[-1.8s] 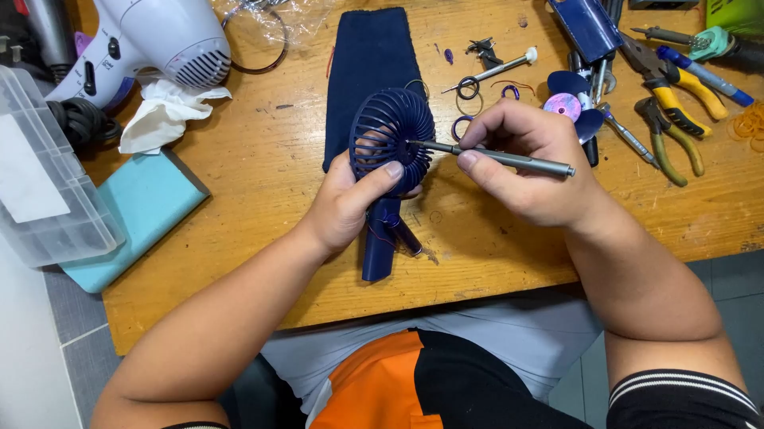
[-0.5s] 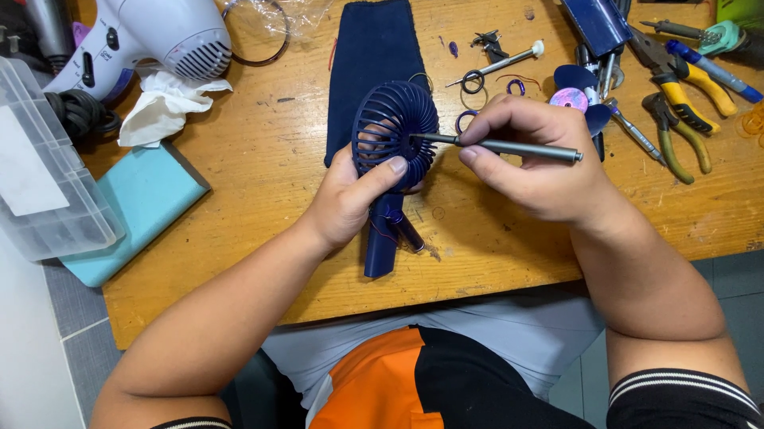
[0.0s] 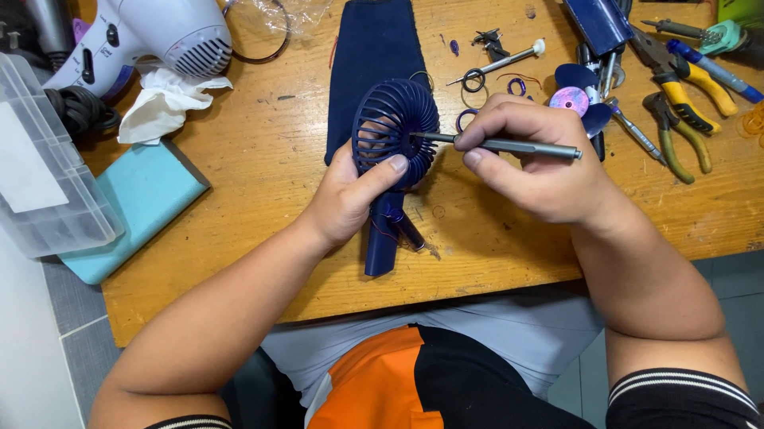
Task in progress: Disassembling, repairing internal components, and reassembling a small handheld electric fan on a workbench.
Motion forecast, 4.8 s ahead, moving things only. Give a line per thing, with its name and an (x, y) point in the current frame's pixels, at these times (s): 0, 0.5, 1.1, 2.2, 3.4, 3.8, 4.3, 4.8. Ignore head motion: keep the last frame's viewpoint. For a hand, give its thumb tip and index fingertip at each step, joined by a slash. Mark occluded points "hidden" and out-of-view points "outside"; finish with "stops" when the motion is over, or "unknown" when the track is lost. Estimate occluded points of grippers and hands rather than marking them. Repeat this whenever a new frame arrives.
gray precision screwdriver: (499, 145) (496, 150) (502, 152) (493, 149) (459, 188) (454, 181) (510, 70) (534, 87)
left hand: (403, 155)/(408, 137) (401, 151)/(398, 124) (407, 159)/(409, 143) (400, 152)/(401, 144) (413, 166)/(415, 144) (415, 168)/(416, 149) (411, 164)/(407, 157) (407, 159)/(399, 146)
right hand: (462, 151)/(459, 143) (476, 144)/(471, 128) (476, 144)/(473, 117) (472, 144)/(470, 130) (425, 143)/(426, 137) (428, 144)/(436, 138) (519, 50)/(511, 53) (515, 53)/(518, 29)

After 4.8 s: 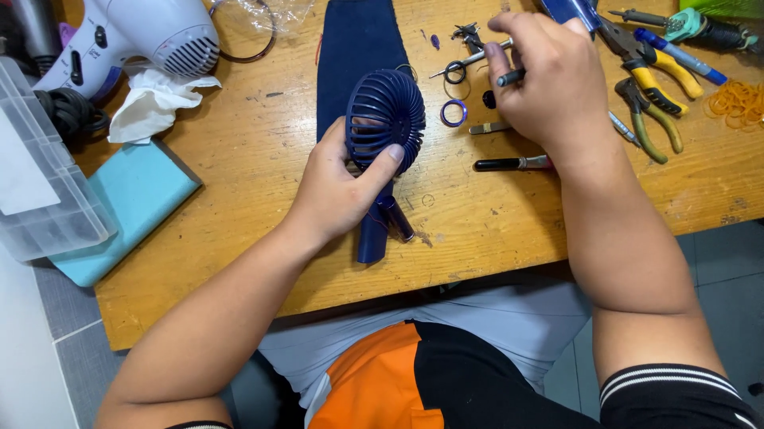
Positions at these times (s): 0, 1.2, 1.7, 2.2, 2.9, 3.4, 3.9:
navy fan housing with grille and handle: (383, 141) (372, 160) stops
gray precision screwdriver: (512, 77) (485, 113) (482, 114) (498, 107) (496, 120) (494, 123) (492, 127)
blue cylindrical battery: (399, 219) (381, 221) stops
left hand: (395, 149)/(387, 138) outside/(449, 424) (401, 267)/(412, 223) outside unknown
right hand: (493, 46)/(494, 24) (456, 94)/(455, 77) (454, 101)/(452, 81) (463, 94)/(460, 76) (459, 109)/(457, 90) stops

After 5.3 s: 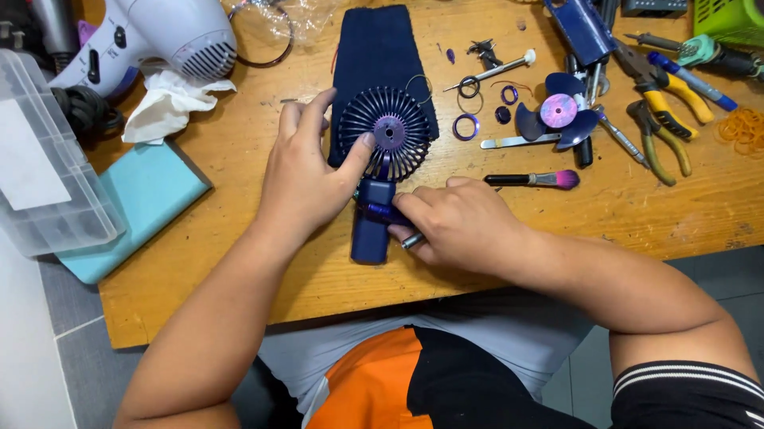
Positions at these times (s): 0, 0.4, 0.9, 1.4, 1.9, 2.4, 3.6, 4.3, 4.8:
navy fan housing with grille and handle: (382, 155) (389, 164) (363, 148) (342, 136) (362, 122) (359, 122) (357, 138) (353, 138) (369, 151)
gray precision screwdriver: (414, 240) (428, 234) (452, 226) (427, 242) (479, 206) (452, 212) (431, 200) (431, 195) (438, 180)
blue cylindrical battery: (382, 213) (395, 205) (409, 196) (389, 220) (417, 190) (407, 197) (400, 198) (406, 203) (410, 187)
small circuit board: hidden (366, 198) (369, 198) (366, 188) (387, 159) (380, 164) (379, 166) (381, 167) (386, 171)
navy cloth: (378, 66) (378, 66) (330, 83) (300, 117) stops
left hand: (368, 142)/(334, 92) (368, 136)/(342, 86) (377, 155)/(356, 163) (377, 148)/(357, 159) (330, 130)/(304, 81) (356, 137)/(358, 117) (354, 138)/(359, 132) (350, 136)/(351, 131) (359, 149)/(365, 110)
right hand: (394, 233)/(402, 206) (408, 218)/(414, 197) (425, 207)/(426, 184) (401, 235)/(401, 205) (427, 211)/(428, 183) (417, 218)/(416, 190) (411, 215)/(417, 203) (417, 220)/(425, 193) (417, 204)/(425, 188)

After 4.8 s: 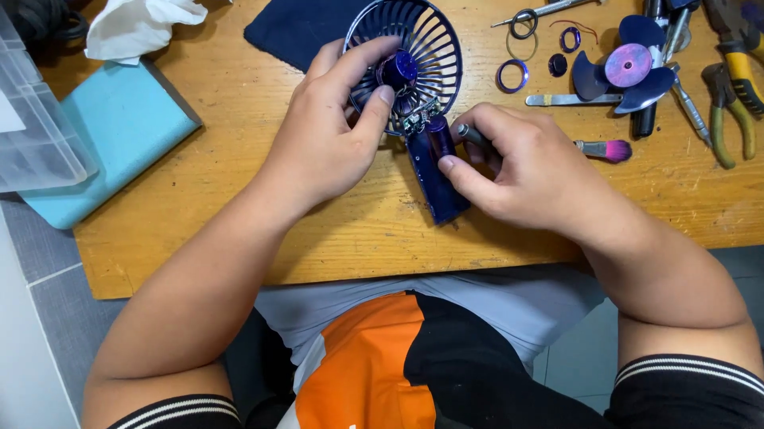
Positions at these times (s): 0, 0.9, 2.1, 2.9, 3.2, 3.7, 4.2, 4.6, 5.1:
navy fan housing with grille and handle: (412, 91) (417, 98) (450, 103) (452, 107) (455, 101) (458, 110) (454, 112) stops
gray precision screwdriver: (475, 137) (508, 132) (460, 149) (533, 96) (621, 23) (565, 56) (502, 104) (506, 116) (491, 135)
blue cylindrical battery: (443, 143) (488, 196) stops
small round blue motor: (401, 69) (416, 74) (446, 83) (481, 108) (482, 106) (482, 106) (480, 103) (476, 115) (470, 112)
small circuit board: (417, 120) (430, 152) (456, 164) stops
left hand: (386, 90)/(397, 38) (423, 161)/(392, 50) (432, 138)/(435, 55) (423, 135)/(426, 71) (421, 131)/(424, 69) (395, 98)/(405, 50) (410, 120)/(426, 72) (417, 140)/(419, 96) (433, 131)/(428, 90)
right hand: (447, 165)/(458, 145) (470, 153)/(470, 132) (465, 154)/(455, 138) (515, 105)/(506, 101) (594, 27)/(609, 31) (543, 75)/(558, 47) (484, 111)/(484, 72) (487, 126)/(478, 98) (491, 135)/(487, 86)

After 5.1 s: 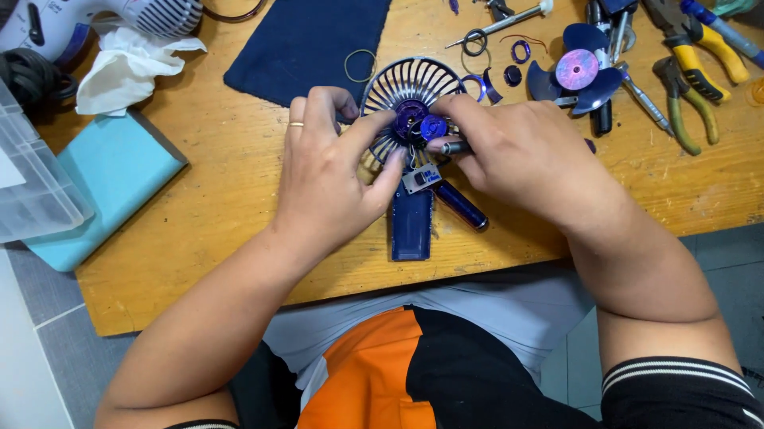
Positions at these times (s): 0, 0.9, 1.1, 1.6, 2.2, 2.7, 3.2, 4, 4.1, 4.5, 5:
gray precision screwdriver: (456, 148) (468, 146) (475, 142) (485, 140) (491, 143) (489, 130) (471, 138) (461, 146) (461, 144) (457, 143) (470, 137)
small round blue motor: (433, 129) (438, 147) (439, 152) (440, 140) (442, 137) (441, 127) (422, 143) (420, 155) stops
small circuit board: (421, 179) (421, 179) (421, 179) (418, 184) (420, 182) (425, 176) (418, 183) (415, 199) (414, 199) (418, 198) (424, 200)
left hand: (398, 150)/(389, 114) (391, 156)/(397, 111) (384, 155)/(408, 123) (409, 176)/(391, 141) (398, 168)/(398, 159) (396, 153)/(406, 147) (401, 155)/(406, 145) (387, 148)/(396, 148) (387, 148)/(393, 148) (395, 156)/(395, 151) (390, 147)/(398, 144)
right hand: (456, 148)/(446, 104) (447, 158)/(442, 132) (451, 156)/(438, 138) (453, 148)/(437, 119) (450, 148)/(437, 116) (451, 132)/(431, 105) (428, 159)/(424, 125) (431, 168)/(412, 132) (431, 164)/(411, 135) (434, 157)/(411, 147) (438, 155)/(425, 136)

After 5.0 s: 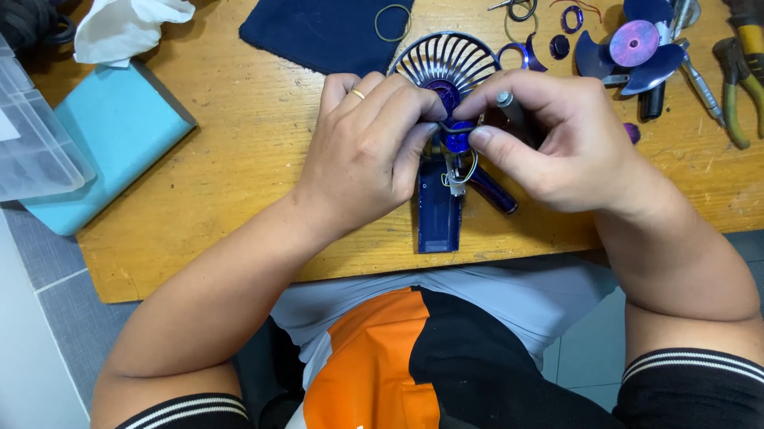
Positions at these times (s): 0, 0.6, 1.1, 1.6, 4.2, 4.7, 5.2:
gray precision screwdriver: (514, 114) (527, 106) (578, 53) (583, 43) (534, 70) (530, 71) (539, 59)
small round blue motor: (457, 136) (457, 115) (459, 135) (450, 140) (494, 92) stops
small circuit board: (456, 182) (467, 156) (463, 153) (467, 148) hidden hidden hidden
black rubber ring: (456, 129) (461, 101) (508, 55) hidden (557, 21) (557, 21) hidden
left hand: (425, 120)/(434, 118) (453, 135)/(441, 108) (440, 148)/(445, 129) (438, 149)/(432, 135) outside unknown
right hand: (476, 133)/(463, 111) (480, 104)/(473, 90) (537, 48)/(532, 44) (517, 71)/(509, 52) (502, 89)/(509, 81) (501, 94)/(508, 80) (527, 74)/(513, 44)

